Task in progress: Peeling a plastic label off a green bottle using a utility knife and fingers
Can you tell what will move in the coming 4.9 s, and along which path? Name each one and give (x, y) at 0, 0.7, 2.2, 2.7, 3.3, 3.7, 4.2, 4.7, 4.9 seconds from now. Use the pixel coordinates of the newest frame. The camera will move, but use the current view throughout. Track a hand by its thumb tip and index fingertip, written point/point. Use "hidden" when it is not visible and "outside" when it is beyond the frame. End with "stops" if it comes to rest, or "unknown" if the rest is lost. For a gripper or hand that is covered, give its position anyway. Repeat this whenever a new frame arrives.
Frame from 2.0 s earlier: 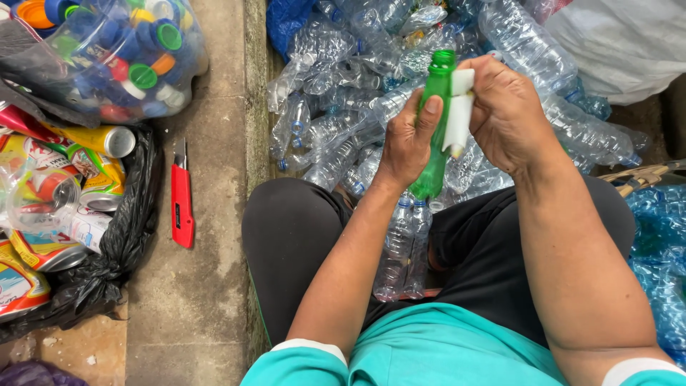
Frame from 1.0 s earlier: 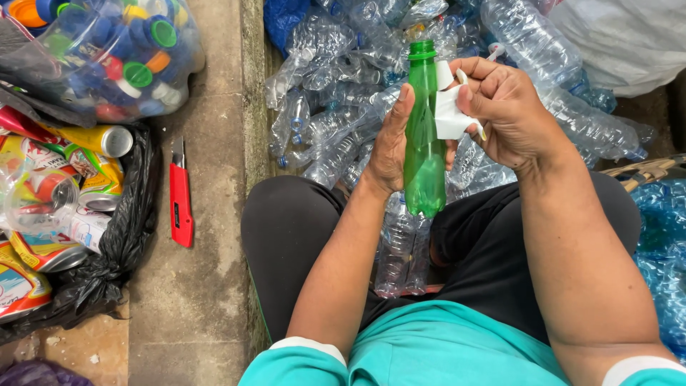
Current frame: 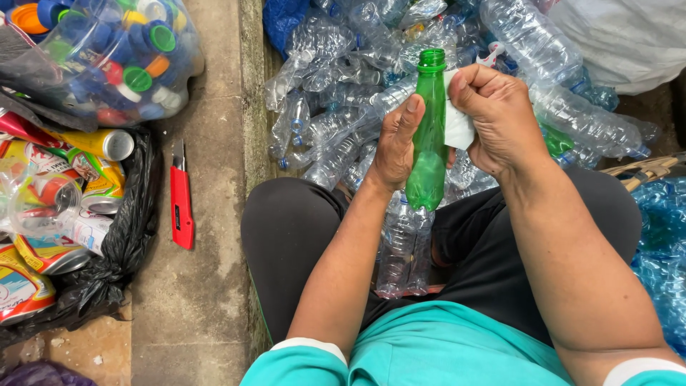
green plastic bottle: (429, 133) (433, 109) (425, 132) (427, 141) (420, 148) (415, 149) (418, 157) stops
white plastic label: (457, 116) (457, 91) (439, 109) (447, 119) (445, 121) (446, 121) (453, 119) (481, 91) (491, 88)
left hand: (413, 101)/(445, 107) (436, 97)/(420, 77) (413, 85)/(419, 85) (416, 88)/(432, 97) (404, 88)/(429, 96) (398, 87)/(429, 97) (424, 90)/(438, 112) (419, 88)/(440, 112) (415, 88)/(444, 114)
right hand: (455, 79)/(454, 93) (447, 68)/(455, 84) (438, 68)/(444, 80) (446, 75)/(445, 91) (443, 81)/(441, 92) (445, 82)/(440, 93) (450, 78)/(461, 81) (476, 70)/(487, 75) (467, 83)/(474, 78)

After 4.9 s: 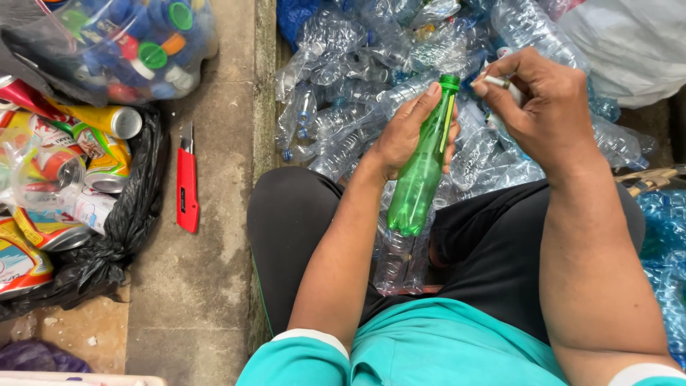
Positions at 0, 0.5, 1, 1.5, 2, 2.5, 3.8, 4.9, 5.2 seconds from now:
green plastic bottle: (426, 158) (432, 139) (416, 132) (422, 136) (417, 135) (413, 132) (422, 139) stops
white plastic label: (506, 90) (463, 88) (439, 104) (449, 113) (443, 111) (441, 106) (454, 108) stops
left hand: (430, 86)/(456, 114) (464, 120)/(451, 95) (430, 98)/(420, 81) (444, 113)/(435, 91) (430, 106)/(421, 85) (431, 105)/(419, 88) (401, 80)/(435, 97) (404, 85)/(429, 97) (403, 86)/(433, 90)
right hand: (481, 84)/(490, 80) (477, 54)/(465, 66) (439, 90)/(447, 90) (451, 110)/(461, 91) (444, 125)/(442, 82) (429, 120)/(434, 98) (468, 91)/(450, 97) (419, 102)/(426, 88) (417, 101)/(437, 80)

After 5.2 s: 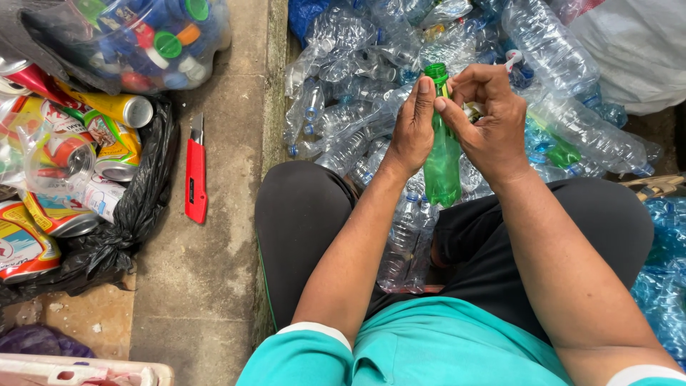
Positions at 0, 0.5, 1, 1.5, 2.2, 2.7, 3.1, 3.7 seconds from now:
right hand: (437, 101)/(460, 80) (438, 101)/(453, 84) (440, 101)/(450, 88) (439, 101)/(450, 86) (452, 90)/(453, 87) (456, 87)/(459, 87) stops

